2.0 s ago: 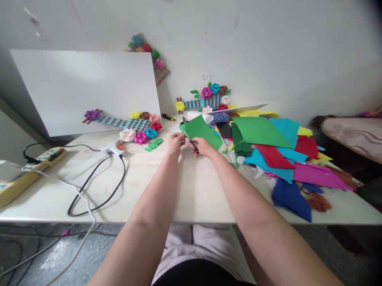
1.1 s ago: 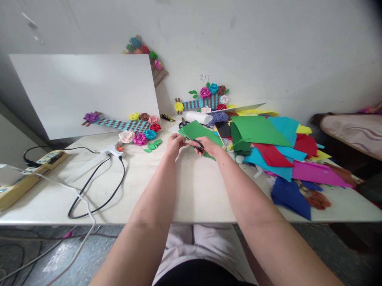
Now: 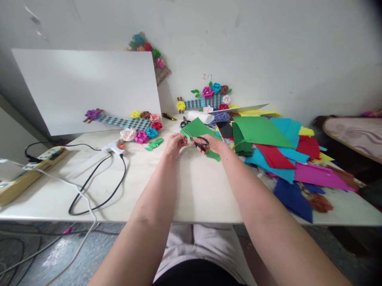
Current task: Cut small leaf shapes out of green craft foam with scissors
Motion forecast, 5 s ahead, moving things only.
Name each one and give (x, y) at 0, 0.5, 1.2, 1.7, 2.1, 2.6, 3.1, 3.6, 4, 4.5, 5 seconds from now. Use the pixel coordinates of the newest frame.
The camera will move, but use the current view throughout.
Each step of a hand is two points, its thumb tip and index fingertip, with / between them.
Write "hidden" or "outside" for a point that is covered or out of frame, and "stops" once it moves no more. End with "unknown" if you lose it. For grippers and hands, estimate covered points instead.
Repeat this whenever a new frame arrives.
left hand: (185, 136)/(183, 138) (185, 137)/(182, 135) (187, 137)/(185, 133) (190, 138)/(190, 136) (193, 142)/(191, 140) (181, 135)/(179, 137) (186, 136)/(183, 139) stops

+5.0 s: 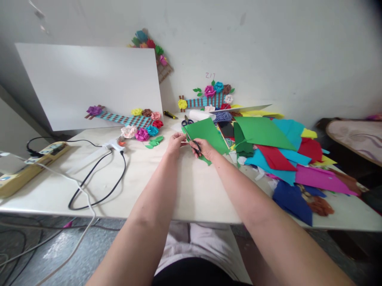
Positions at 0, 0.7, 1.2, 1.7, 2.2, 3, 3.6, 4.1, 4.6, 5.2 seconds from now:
right hand: (189, 142)/(192, 147) (189, 142)/(192, 146) (190, 141)/(193, 146) (190, 142)/(195, 146) (192, 140)/(192, 143) (192, 141)/(198, 146) (193, 136)/(194, 143) (195, 136)/(195, 143) (194, 136)/(195, 143) (193, 139)/(196, 144)

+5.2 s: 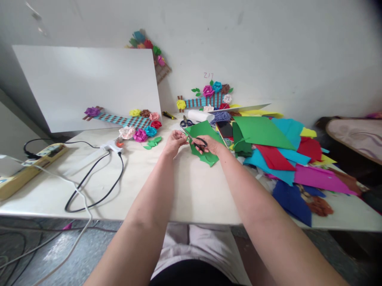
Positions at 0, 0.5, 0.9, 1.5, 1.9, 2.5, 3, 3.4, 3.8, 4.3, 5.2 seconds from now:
black-handled scissors: (195, 142) (195, 142) (195, 141) (196, 140) (200, 140) (200, 142) (198, 134) (197, 133) (197, 134) (196, 140) (195, 142)
left hand: (189, 137)/(181, 134) (188, 138)/(181, 134) (188, 138)/(181, 134) (188, 138)/(180, 135) (187, 136)/(180, 133) (188, 136)/(185, 138) (190, 138)/(187, 138) (191, 137)/(188, 137) (191, 139)/(188, 140) stops
right hand: (191, 140)/(194, 145) (192, 139)/(193, 145) (191, 141)/(194, 145) (191, 143)/(196, 144) (193, 140)/(196, 140) (192, 143)/(195, 143) (191, 138)/(194, 133) (191, 139)/(194, 133) (193, 140)/(193, 133) (192, 141)/(196, 145) (193, 144)/(196, 147)

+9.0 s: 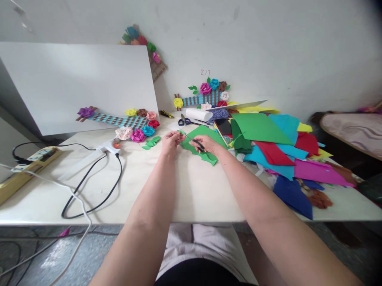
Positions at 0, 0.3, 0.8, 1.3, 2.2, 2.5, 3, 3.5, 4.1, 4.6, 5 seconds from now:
black-handled scissors: (197, 143) (196, 144) (192, 140) (193, 140) (192, 140) (192, 140) (196, 134) (200, 143) (200, 146) stops
left hand: (181, 133)/(179, 135) (181, 133)/(178, 135) (181, 133)/(177, 135) (180, 134)/(177, 135) (181, 133)/(178, 135) (180, 134)/(178, 135) (180, 133)/(177, 135) (185, 134)/(182, 136) (187, 136)/(185, 137) stops
right hand: (188, 144)/(193, 146) (187, 146)/(191, 145) (189, 147)/(193, 142) (191, 146)/(193, 139) (191, 146)/(193, 139) (191, 145)/(192, 138) (193, 139)/(198, 134) (199, 147)/(201, 144) (192, 137)/(192, 141) stops

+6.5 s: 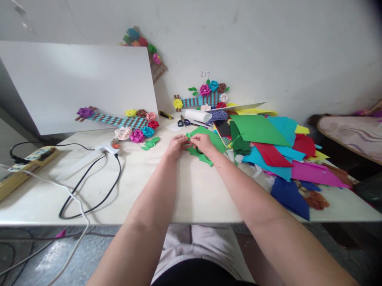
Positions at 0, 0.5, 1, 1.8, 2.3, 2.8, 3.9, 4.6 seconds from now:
small green foam leaf: (189, 137) (188, 136) (188, 136) (187, 137) (188, 135) (190, 135) (156, 140) (157, 139)
left hand: (189, 139)/(186, 139) (190, 136)/(185, 140) (188, 135)/(183, 139) (180, 128)/(184, 136) (188, 136)/(186, 138) (190, 135)/(189, 138) (160, 137)/(157, 137) (179, 144)/(177, 140)
right hand: (191, 140)/(191, 144) (188, 139)/(190, 144) (187, 139)/(190, 142) (186, 138)/(190, 141) (187, 137)/(190, 140) (190, 136)/(193, 138) (195, 136)/(195, 138) (204, 149)/(203, 146)

